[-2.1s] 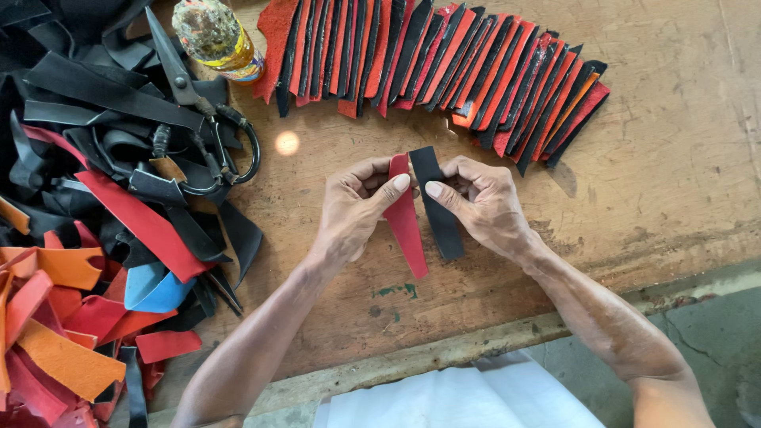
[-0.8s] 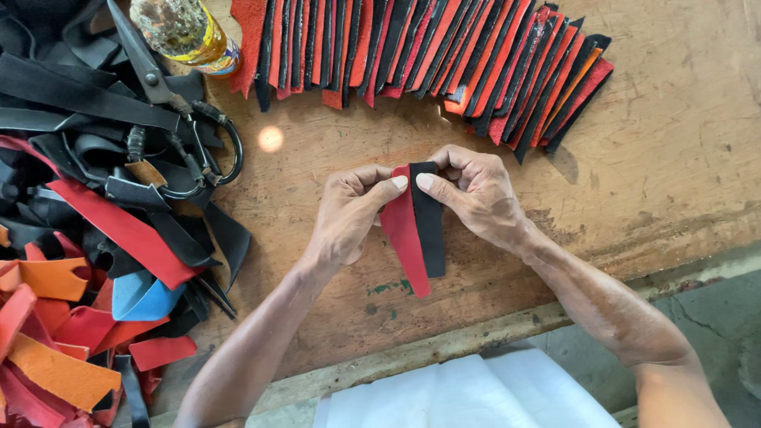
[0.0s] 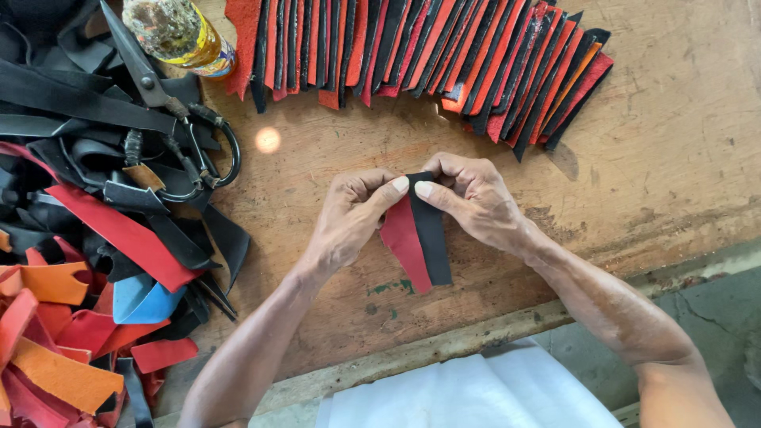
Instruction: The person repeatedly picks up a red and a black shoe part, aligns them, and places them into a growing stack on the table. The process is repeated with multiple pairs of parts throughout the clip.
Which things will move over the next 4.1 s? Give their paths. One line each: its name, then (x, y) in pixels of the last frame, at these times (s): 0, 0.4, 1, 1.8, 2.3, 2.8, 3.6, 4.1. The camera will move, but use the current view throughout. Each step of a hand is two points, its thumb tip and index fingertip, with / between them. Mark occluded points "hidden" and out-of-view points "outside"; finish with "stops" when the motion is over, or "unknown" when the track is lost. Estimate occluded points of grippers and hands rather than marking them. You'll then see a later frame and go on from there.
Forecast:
red leather shoe part with a curved edge: (403, 234) (400, 217) (398, 223) (392, 221) (396, 218) (388, 210) (394, 218) (396, 218)
black leather strip: (429, 228) (425, 213) (426, 219) (427, 220) (424, 216) (420, 212) (427, 217) (427, 218)
left hand: (406, 185)/(411, 195) (403, 188)/(409, 167) (399, 187)/(408, 168) (398, 197)/(400, 160) (398, 194)/(401, 162) (398, 197)/(398, 152) (401, 206)/(403, 166) (405, 206)/(407, 176)
right hand: (420, 189)/(416, 190) (426, 181)/(415, 172) (421, 186)/(410, 175) (420, 200)/(408, 201) (416, 197)/(402, 192) (420, 204)/(420, 208) (423, 208)/(410, 201) (424, 209)/(410, 202)

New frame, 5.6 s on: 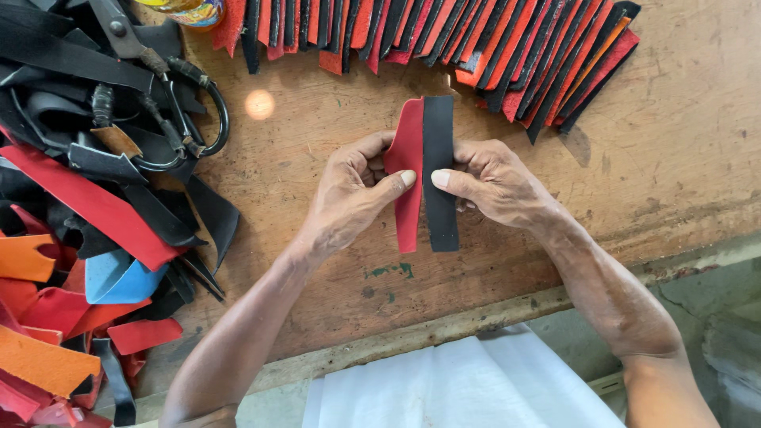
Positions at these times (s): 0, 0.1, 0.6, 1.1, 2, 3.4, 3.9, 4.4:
red leather shoe part with a curved edge: (407, 172) (406, 172) (403, 159) (405, 154) (412, 128) (416, 112) (418, 104) (419, 101)
black leather strip: (439, 172) (440, 172) (434, 156) (436, 152) (445, 131) (450, 114) (451, 107) (453, 103)
right hand: (438, 178)/(423, 174) (438, 178)/(424, 174) (434, 180)/(428, 180) (435, 178)/(434, 182) (438, 177)/(440, 192) (439, 181)/(433, 189) (440, 183)/(432, 189) (439, 183)/(438, 196)

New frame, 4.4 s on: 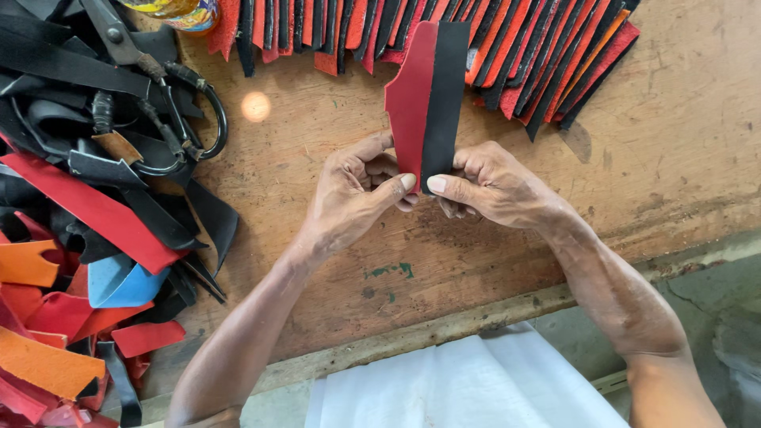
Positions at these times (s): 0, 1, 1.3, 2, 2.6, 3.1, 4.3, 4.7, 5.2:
red leather shoe part with a curved edge: (409, 103) (418, 90) (408, 99) (409, 97) (417, 92) (393, 108) (392, 187) outside outside
black leather strip: (444, 105) (452, 91) (441, 102) (444, 98) (448, 97) (424, 111) (422, 174) outside outside
left hand: (411, 178)/(415, 139) (416, 178)/(422, 144) (414, 180)/(419, 153) (415, 178)/(417, 148) (411, 173)/(412, 149) (406, 167)/(414, 158) (398, 135)/(412, 137) (394, 98)/(390, 82) (392, 92)/(388, 70)
right hand: (432, 184)/(432, 198) (433, 176)/(429, 181) (435, 181)/(431, 191) (434, 184)/(426, 182) (432, 173)/(427, 187) (433, 165)/(423, 169) (426, 239)/(419, 200) outside outside

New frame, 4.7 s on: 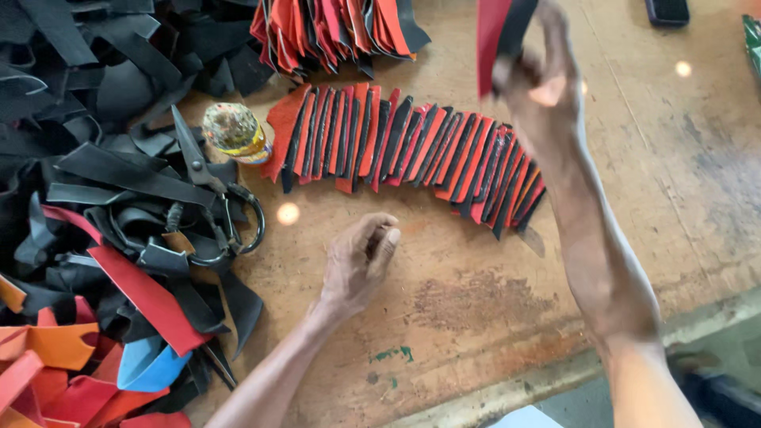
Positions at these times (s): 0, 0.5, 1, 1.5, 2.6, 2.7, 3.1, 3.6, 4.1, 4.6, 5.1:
red leather shoe part with a curved edge: (490, 30) (405, 27) (416, 42) (416, 42) (416, 42) (416, 42) (416, 42) (416, 42) hidden hidden hidden
black leather strip: (516, 24) (419, 21) (432, 45) (432, 45) (432, 45) (432, 45) (432, 45) (432, 45) hidden hidden hidden
tapered red leather shoe part: (530, 200) (530, 200) (530, 200) (530, 200) (561, 178) (562, 178) (552, 181) (618, 198) (499, 291) (399, 241) (400, 282)
tapered black leather shoe part: (531, 210) (531, 210) (531, 210) hidden (588, 178) (590, 178) (578, 178) (658, 220) (516, 307) (470, 339) (448, 273)
left hand: (393, 233)/(390, 222) (392, 229)/(388, 215) (461, 262)/(460, 226) (542, 229)/(549, 177) (531, 229)/(563, 183) (526, 231)/(566, 186) (504, 208)/(554, 187) (558, 241)/(576, 208) (513, 300)/(522, 282) (406, 261)/(408, 237) (411, 264)/(408, 243)
right hand: (494, 71)/(519, 15) (421, 28)/(448, 8) (562, 199)/(587, 184) (555, 213)/(565, 201) (558, 210)/(561, 184) (558, 212)/(556, 186) (566, 208)/(553, 189) (689, 239)/(651, 224) (521, 317)/(522, 314) (480, 351)/(478, 325) (446, 257)/(444, 236)

